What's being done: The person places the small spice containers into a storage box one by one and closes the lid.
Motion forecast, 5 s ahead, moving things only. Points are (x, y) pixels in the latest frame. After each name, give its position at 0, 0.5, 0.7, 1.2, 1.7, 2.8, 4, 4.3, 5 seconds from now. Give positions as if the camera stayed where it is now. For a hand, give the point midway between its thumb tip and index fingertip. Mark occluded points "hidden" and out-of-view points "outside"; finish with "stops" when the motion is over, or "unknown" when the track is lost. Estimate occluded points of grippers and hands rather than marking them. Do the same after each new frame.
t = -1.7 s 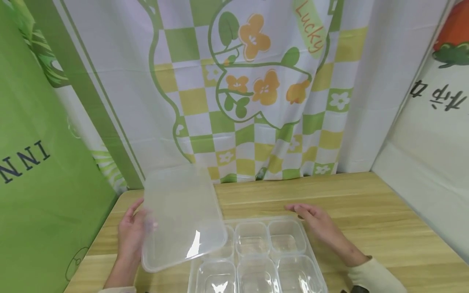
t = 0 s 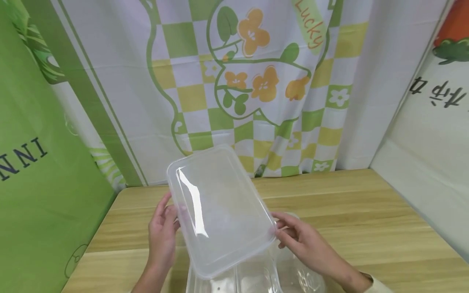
translucent plastic lid: (221, 211) (229, 213) (235, 215) (250, 226) (255, 232) (247, 209) (247, 208) (248, 208) (247, 198)
left hand: (179, 197) (178, 198) (179, 200) (196, 211) (203, 217) (197, 210) (196, 206) (197, 207) (192, 203)
right hand: (274, 222) (289, 205) (295, 200) (305, 192) (300, 190) (302, 201) (305, 201) stops

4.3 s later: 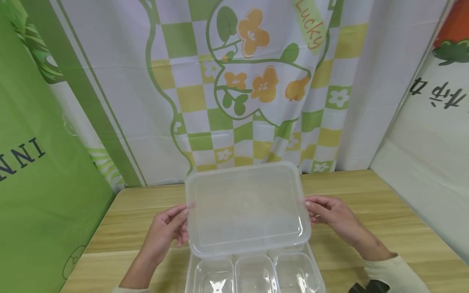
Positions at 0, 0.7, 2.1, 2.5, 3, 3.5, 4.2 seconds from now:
translucent plastic lid: (248, 209) (246, 199) (250, 215) (251, 221) (250, 233) (251, 244) (252, 254)
left hand: (196, 208) (191, 204) (193, 209) (195, 212) (195, 213) (197, 219) (198, 229)
right hand: (307, 202) (307, 200) (307, 198) (308, 202) (304, 201) (303, 208) (299, 219)

